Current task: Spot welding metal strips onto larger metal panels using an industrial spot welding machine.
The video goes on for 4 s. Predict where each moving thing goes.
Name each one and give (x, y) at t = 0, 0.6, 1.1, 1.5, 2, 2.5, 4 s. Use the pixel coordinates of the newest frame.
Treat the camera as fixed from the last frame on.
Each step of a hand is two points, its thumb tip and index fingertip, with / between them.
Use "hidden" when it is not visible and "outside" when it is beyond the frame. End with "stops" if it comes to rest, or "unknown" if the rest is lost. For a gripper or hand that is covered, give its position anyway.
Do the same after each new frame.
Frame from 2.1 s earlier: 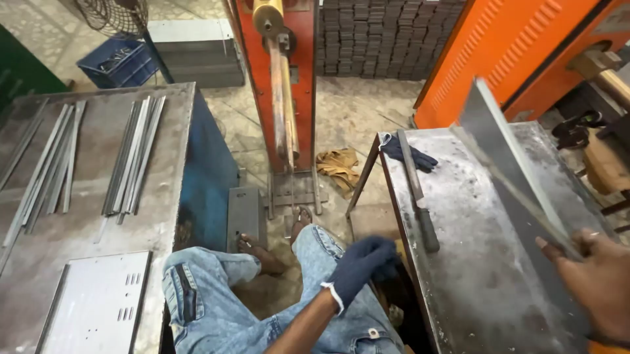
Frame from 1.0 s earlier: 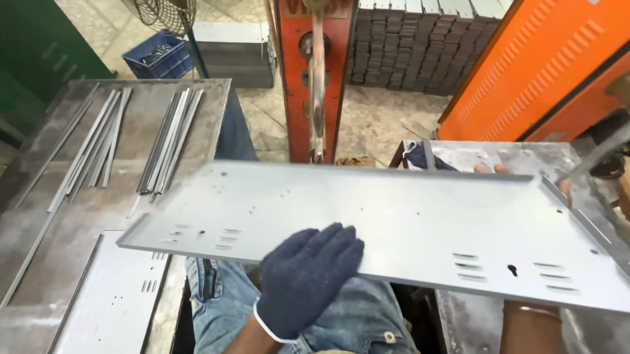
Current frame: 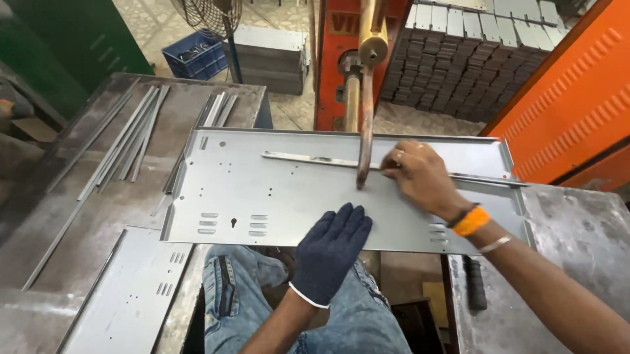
grey sheet metal panel with vents: (340, 192) (346, 187) (350, 182) (344, 176) (341, 174) (344, 179) (344, 197)
long narrow metal guide bar: (394, 169) (380, 136) (374, 135) (376, 135) (372, 137) (377, 143) (353, 137)
thin grey metal strip: hidden hidden hidden hidden (197, 138) (199, 147) (225, 173)
left hand: (354, 240)/(366, 217) (348, 236)/(357, 219) (244, 241)/(234, 231) (196, 210)/(193, 204) (191, 184)/(189, 187) (196, 197)/(193, 190) (31, 196)/(48, 185)
right hand: (387, 175)/(385, 169) (378, 137)/(385, 136) (389, 143)/(390, 136) (388, 149)/(405, 151) (391, 159)/(400, 156) (388, 155)/(398, 154) (359, 141)/(365, 136)

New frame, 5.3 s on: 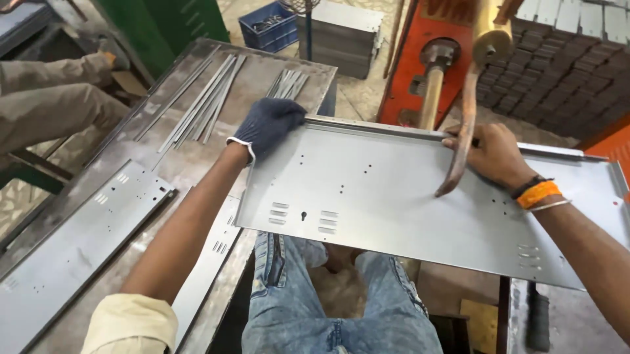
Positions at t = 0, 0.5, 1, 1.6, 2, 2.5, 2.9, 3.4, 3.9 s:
grey sheet metal panel with vents: (423, 197) (423, 198) (422, 195) (412, 202) (415, 202) (417, 233) (420, 247) (425, 262) (473, 271)
long narrow metal guide bar: (438, 136) (433, 136) (442, 138) (433, 136) (430, 136) (446, 163) (444, 176) (451, 188) (498, 193)
thin grey metal strip: (413, 138) (409, 138) (418, 139) (423, 140) (423, 141) (427, 164) (426, 177) (433, 187) (483, 194)
left hand: (300, 117)/(302, 115) (303, 119)/(303, 112) (309, 117)/(310, 95) (312, 120)/(303, 118) (312, 119)/(305, 116) (305, 139)/(303, 135) (310, 154)/(304, 150) (312, 161)/(307, 156) (364, 163)/(360, 156)
right hand: (447, 146)/(453, 137) (444, 145)/(450, 136) (440, 146)/(447, 138) (534, 162)/(537, 152) (557, 163)/(554, 154) (574, 193)/(573, 192) (585, 212)/(583, 213) (597, 229)/(595, 224) (532, 209)/(538, 205)

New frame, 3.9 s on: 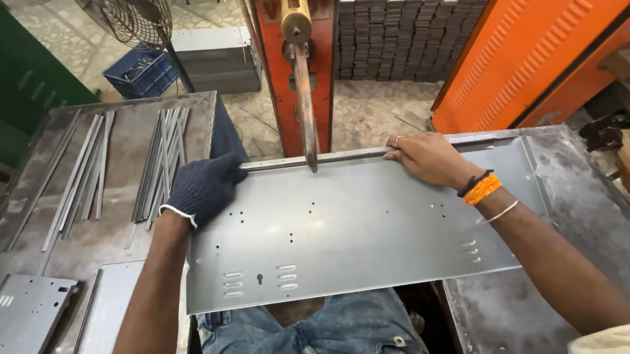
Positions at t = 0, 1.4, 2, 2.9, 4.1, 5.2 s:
grey sheet metal panel with vents: (369, 224) (421, 222) (465, 226) (304, 228) (251, 243) (194, 262)
long narrow metal guide bar: (359, 152) (401, 152) (438, 159) (285, 159) (273, 168) (221, 184)
thin grey metal strip: (349, 158) (397, 158) (430, 165) (281, 165) (288, 170) (240, 184)
left hand: (241, 174)/(237, 169) (276, 168)/(273, 164) (303, 161)/(303, 160) (178, 185)/(164, 190) (290, 172)/(271, 176) (236, 188)/(217, 195)
right hand: (388, 154)/(394, 148) (419, 151)/(435, 153) (457, 159)/(469, 159) (381, 146)/(385, 141) (341, 159)/(346, 161) (337, 163)/(341, 162)

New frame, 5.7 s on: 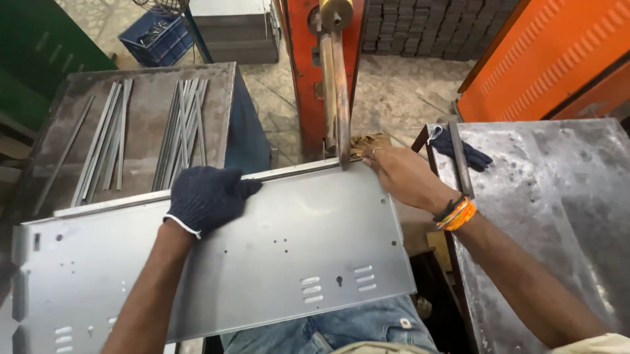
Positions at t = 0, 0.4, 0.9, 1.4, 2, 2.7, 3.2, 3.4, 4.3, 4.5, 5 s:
grey sheet metal panel with vents: (217, 261) (231, 271) (307, 316) (312, 310) (315, 308) (307, 309) (306, 313) (311, 313) (195, 337) outside (126, 295)
long narrow metal guide bar: (241, 178) (253, 189) (314, 248) (330, 246) (330, 246) (326, 244) (327, 251) (343, 243) (383, 221) (354, 241) (307, 262)
thin grey metal strip: (261, 180) (272, 189) hidden hidden hidden hidden hidden hidden outside (105, 315) hidden
left hand: (257, 186)/(237, 189) (269, 196)/(250, 199) (347, 248)/(324, 252) (344, 269)/(323, 251) (344, 266)/(325, 248) (343, 264)/(321, 247) (337, 265)/(322, 249) (324, 273)/(312, 251) (166, 276)/(170, 271) (105, 327)/(112, 320) (48, 321)/(39, 323)
right hand: (366, 164)/(380, 168) (381, 167)/(380, 165) (399, 254)/(391, 227) (396, 256)/(395, 233) (386, 261)/(388, 227) (384, 260)/(380, 223) (354, 259)/(361, 222) (399, 244)/(398, 231) (406, 238)/(406, 225) (345, 247)/(354, 239) (295, 267)/(300, 261)

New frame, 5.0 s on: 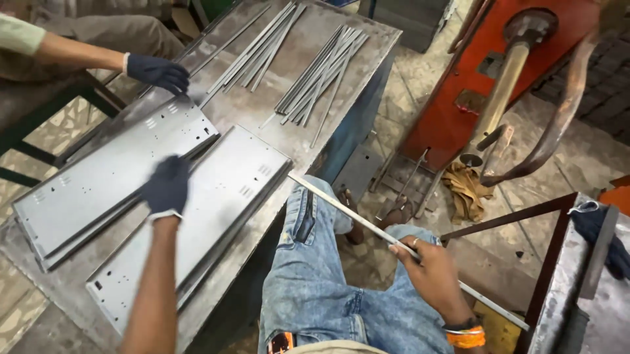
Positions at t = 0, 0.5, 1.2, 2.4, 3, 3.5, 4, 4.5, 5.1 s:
long narrow metal guide bar: (408, 251) (445, 261) outside outside stops
flat hand file with black handle: (589, 285) (589, 285) (589, 285) (490, 209) (468, 244) (464, 239) (468, 245) (515, 230) (503, 193)
left hand: (185, 162)/(177, 159) (402, 216)/(408, 221) (487, 302)/(488, 306) (543, 127)/(549, 123) (521, 163)/(532, 170) (531, 144)/(540, 149) (526, 158)/(541, 162) (499, 124)/(514, 145) (473, 111)/(473, 120)
right hand: (395, 247)/(399, 245) (433, 271)/(435, 268) (626, 341)/(629, 337) (485, 264)/(488, 251) (466, 274)/(448, 262) (483, 264)/(454, 252) (482, 269)/(457, 260) (566, 326)/(577, 272) (570, 281)/(562, 236)

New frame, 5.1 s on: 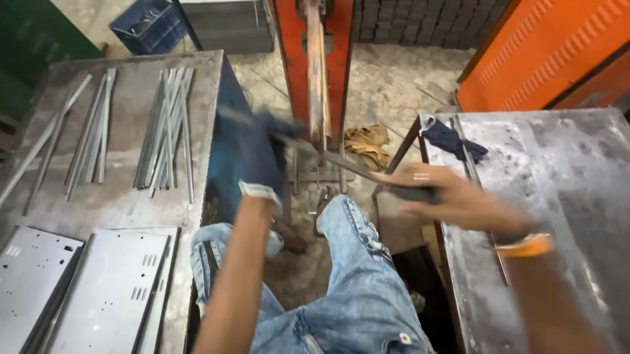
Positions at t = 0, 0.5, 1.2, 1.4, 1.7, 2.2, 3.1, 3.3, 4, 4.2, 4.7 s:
flat hand file with black handle: (340, 162) (376, 158) (351, 195) (344, 200) (339, 206) (341, 186) (329, 181) (323, 161) (348, 179) (387, 195) (320, 198)
left hand: (266, 117)/(270, 124) (288, 158)/(295, 152) (298, 115)/(300, 98) (312, 106)/(316, 92) (315, 124)/(335, 126) (315, 86)/(337, 88) (315, 88)/(331, 87) (310, 78)/(325, 78) (288, 92)/(304, 107) (311, 136)/(323, 137) (250, 125)/(258, 124)
right hand: (400, 211)/(376, 180) (463, 173)/(427, 155) (377, 233)/(348, 221) (355, 209)/(328, 212) (344, 230)/(323, 239) (344, 193)/(323, 206) (333, 197)/(315, 207) (327, 173)/(310, 185) (372, 239)/(365, 195) (427, 248)/(413, 210) (351, 259)/(340, 223)

